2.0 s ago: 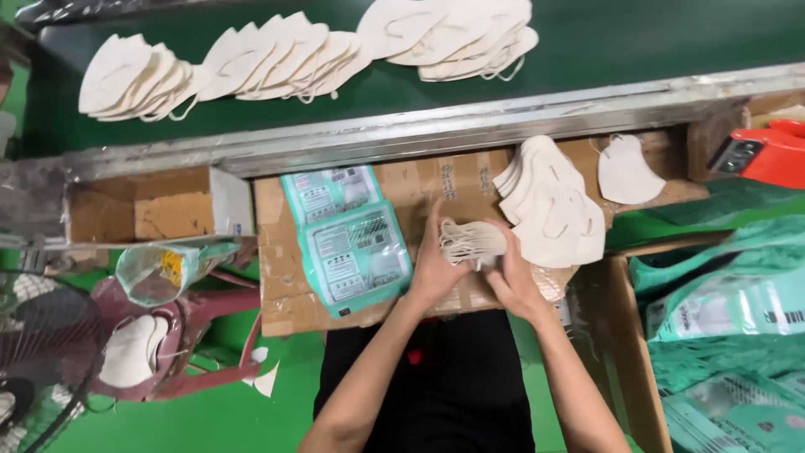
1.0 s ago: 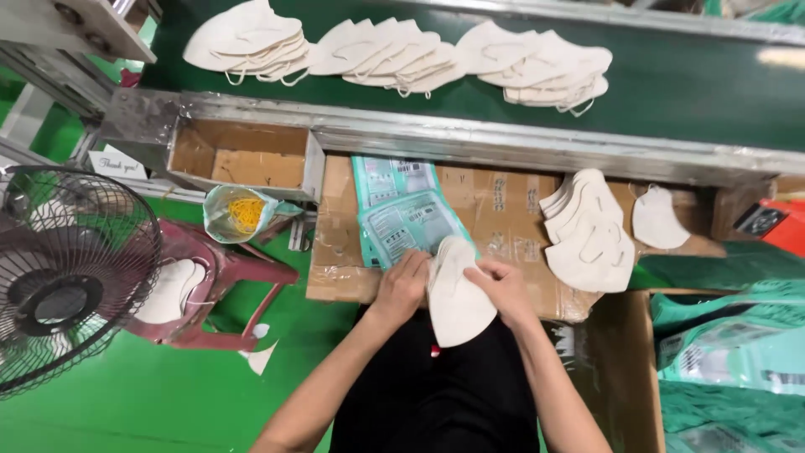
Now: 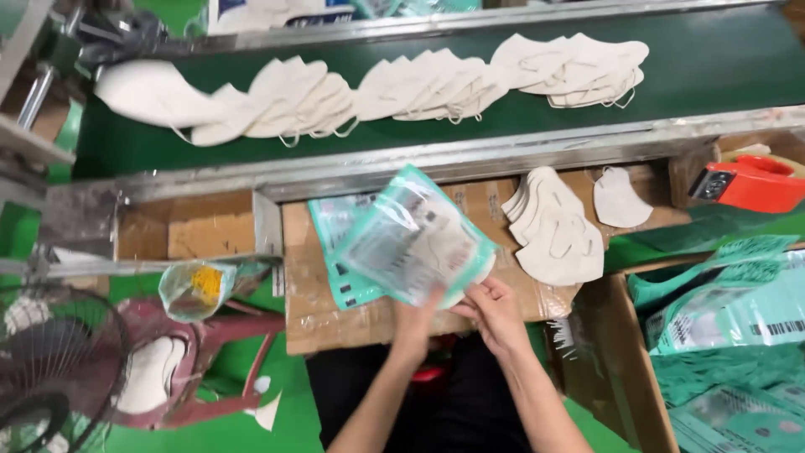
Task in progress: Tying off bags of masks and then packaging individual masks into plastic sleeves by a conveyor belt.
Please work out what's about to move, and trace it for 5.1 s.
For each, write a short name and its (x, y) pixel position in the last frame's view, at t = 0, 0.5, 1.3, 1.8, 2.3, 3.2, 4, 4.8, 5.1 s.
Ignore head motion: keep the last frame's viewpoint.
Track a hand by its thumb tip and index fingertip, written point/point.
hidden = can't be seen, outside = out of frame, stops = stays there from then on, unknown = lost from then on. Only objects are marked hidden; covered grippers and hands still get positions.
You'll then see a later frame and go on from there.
teal plastic mask pouch: (413, 239) (496, 277) (547, 231) outside (746, 53) (746, 53) (746, 53) (746, 53) hidden
stack of white masks: (572, 69) (572, 69) (572, 69) (572, 69) (600, 48) (480, 255) (411, 246) (423, 248) (425, 228)
teal plastic mask pouch: (337, 252) (337, 252) (337, 252) (337, 252) (337, 252) (337, 252) (342, 219) (352, 215) (399, 226)
left hand: (442, 285)/(428, 264) (475, 271)/(477, 255) (535, 208)/(534, 202) (587, 110)/(565, 44) (575, 89)/(579, 60) (473, 277)/(448, 231) (356, 239)/(358, 225) (384, 260)/(381, 249) (458, 339)/(459, 316)
right hand: (462, 285)/(453, 276) (510, 276)/(515, 260) (560, 222)/(560, 222) (742, 48)/(769, 40) (623, 96)/(701, 48) (485, 281)/(505, 235) (408, 228)/(405, 226) (428, 267)/(426, 253) (439, 271)/(435, 263)

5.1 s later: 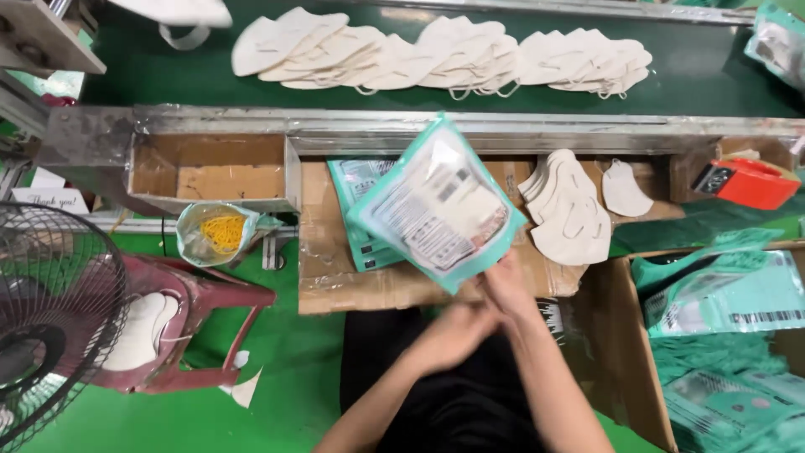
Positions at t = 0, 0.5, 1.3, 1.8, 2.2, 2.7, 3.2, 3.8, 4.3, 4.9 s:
teal plastic mask pouch: (436, 205) (459, 285) (597, 217) outside stops
stack of white masks: (585, 60) (585, 60) (585, 60) (637, 91) (612, 177) (503, 245) (453, 222) (417, 234) (453, 230) hidden
teal plastic mask pouch: (365, 208) (365, 208) (365, 208) (365, 208) (365, 208) (365, 208) (379, 206) (383, 176) (416, 195) (509, 242)
left hand: (489, 315)/(489, 295) (418, 270)/(417, 262) (560, 203)/(560, 182) (644, 137)/(637, 70) (556, 197)/(575, 166) (497, 266)/(475, 221) (393, 225)/(394, 217) (392, 206)/(393, 197) (435, 242)/(426, 229) (514, 253)/(516, 220)
right hand: (472, 251)/(467, 244) (509, 264)/(519, 245) (598, 218)/(605, 210) (672, 79)/(687, 84) (599, 214)/(667, 160) (497, 281)/(529, 225) (483, 212)/(481, 206) (426, 219)/(435, 214) (465, 224)/(481, 205) (503, 266)/(509, 245)

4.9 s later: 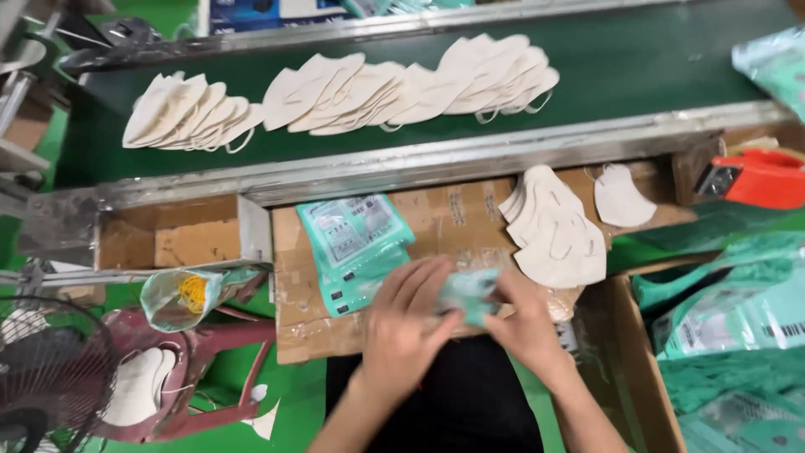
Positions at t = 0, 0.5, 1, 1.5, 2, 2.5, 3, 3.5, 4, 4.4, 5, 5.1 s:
teal plastic mask pouch: (463, 297) (496, 290) (512, 259) outside outside outside outside hidden hidden hidden hidden hidden
stack of white masks: (494, 76) (494, 76) (494, 76) (494, 76) (637, 55) (494, 247) (476, 273) (478, 267) (400, 258) (403, 246) (425, 274) (428, 289)
teal plastic mask pouch: (355, 242) (355, 242) (355, 242) (355, 242) (355, 242) (355, 242) (355, 242) (355, 242) (344, 241) (332, 224) (409, 181) (395, 206)
left hand: (462, 316)/(456, 281) (442, 273)/(443, 266) (490, 255)/(493, 246) (513, 241)/(509, 205) (545, 239)/(534, 192) (467, 270)/(452, 222) (478, 300)/(435, 243) (465, 292)/(438, 249) (377, 256)/(377, 253) (379, 240)/(380, 220) (388, 272)/(361, 252) (380, 265)/(370, 260)
right hand: (478, 307)/(481, 284) (545, 256)/(546, 255) (528, 253)/(530, 251) (674, 50)/(764, 22) (632, 79)/(678, 51) (502, 271)/(545, 199) (468, 292)/(505, 221) (492, 275)/(489, 259) (418, 239)/(411, 233) (411, 227)/(413, 216) (431, 246)/(436, 231) (429, 257)/(437, 232)

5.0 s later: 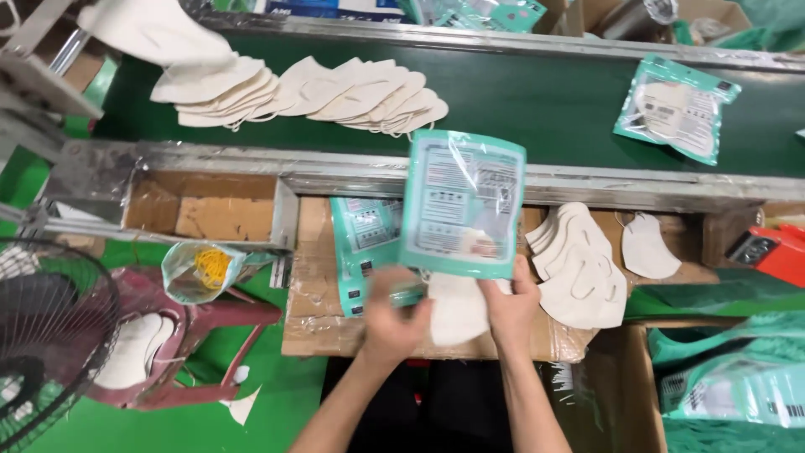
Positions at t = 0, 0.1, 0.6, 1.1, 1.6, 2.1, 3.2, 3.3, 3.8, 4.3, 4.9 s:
stack of white masks: (459, 299) (459, 315) (467, 276) (499, 246) hidden hidden hidden hidden hidden hidden hidden
teal plastic mask pouch: (463, 204) (444, 226) (437, 243) (478, 239) (508, 281) (512, 308) (793, 112) stops
stack of white masks: (365, 94) (365, 94) (365, 94) (365, 94) (365, 94) (365, 94) (537, 140) (547, 228) (501, 296) (508, 303) (506, 301)
left hand: (429, 295)/(408, 269) (416, 283)/(406, 274) (453, 299)/(445, 278) (482, 322)/(484, 305) (477, 296)/(477, 281) (445, 283)/(444, 276) (559, 164)/(579, 143) (561, 234)/(590, 215) (500, 330)/(482, 254) (499, 322)/(489, 260) (495, 317)/(477, 265)
right hand: (474, 274)/(481, 260) (469, 284)/(480, 260) (485, 301)/(476, 291) (488, 293)/(488, 281) (542, 299)/(564, 269) (549, 278)/(548, 281) (638, 224)/(668, 196) (606, 250)/(632, 208) (505, 326)/(538, 262) (511, 325)/(556, 256) (520, 307)/(526, 286)

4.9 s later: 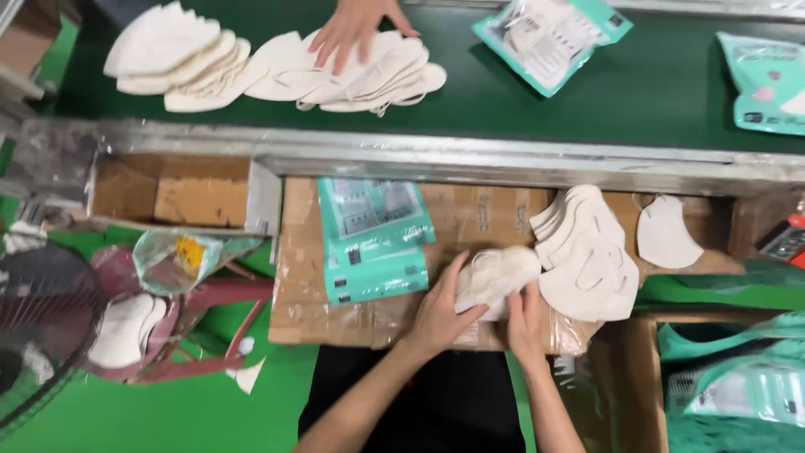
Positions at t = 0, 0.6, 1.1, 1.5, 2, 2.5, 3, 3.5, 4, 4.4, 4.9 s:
stack of white masks: (496, 279) (410, 243) (430, 269) (422, 270) hidden hidden hidden hidden hidden hidden hidden
teal plastic mask pouch: (375, 226) (343, 215) (414, 193) (374, 233) (429, 330) (442, 345) (433, 327) (628, 67) stops
stack of white masks: (176, 57) (176, 57) (176, 57) (176, 57) (176, 57) (176, 57) (176, 57) (326, 69) (500, 275) (469, 288) (466, 296)
left hand: (480, 299)/(460, 246) (376, 240)/(381, 225) (394, 282)/(377, 264) (400, 290)/(388, 268) (405, 385)/(404, 354) (360, 347)/(354, 335) (375, 346)/(368, 333) (369, 98)/(358, 52) (475, 324)/(443, 219) (452, 311)/(446, 257) (450, 340)/(436, 258)
right hand: (509, 287)/(515, 265) (423, 224)/(424, 214) (443, 249)/(451, 233) (446, 288)/(448, 267) (446, 343)/(458, 315) (508, 315)/(508, 307) (449, 317)/(451, 309) (517, 176)/(528, 146) (483, 294)/(496, 243) (464, 316)/(510, 239) (469, 322)/(511, 244)

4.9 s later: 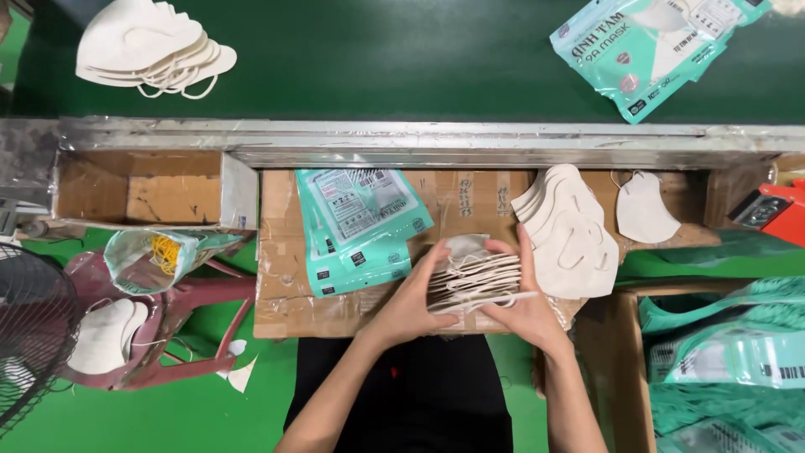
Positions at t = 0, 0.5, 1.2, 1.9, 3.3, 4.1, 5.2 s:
stack of white masks: (475, 277) (476, 282) (489, 264) (419, 234) (450, 251) hidden hidden
teal plastic mask pouch: (365, 216) (365, 216) (365, 216) (341, 218) (434, 236) (468, 307) (727, 72)
fanned pile of white masks: (567, 233) (567, 233) (567, 233) (567, 233) (567, 233) (567, 233) (605, 236)
left hand: (457, 322)/(443, 241) (469, 308)/(438, 233) (419, 260)/(417, 239) (389, 229)/(393, 219) (471, 336)/(476, 330) (423, 279)/(420, 271) (570, 209)/(551, 180)
right hand: (476, 304)/(518, 226) (469, 299)/(508, 231) (510, 265)/(508, 254) (433, 217)/(434, 204) (469, 263)/(471, 253) (519, 265)/(519, 261) (542, 264)/(622, 242)

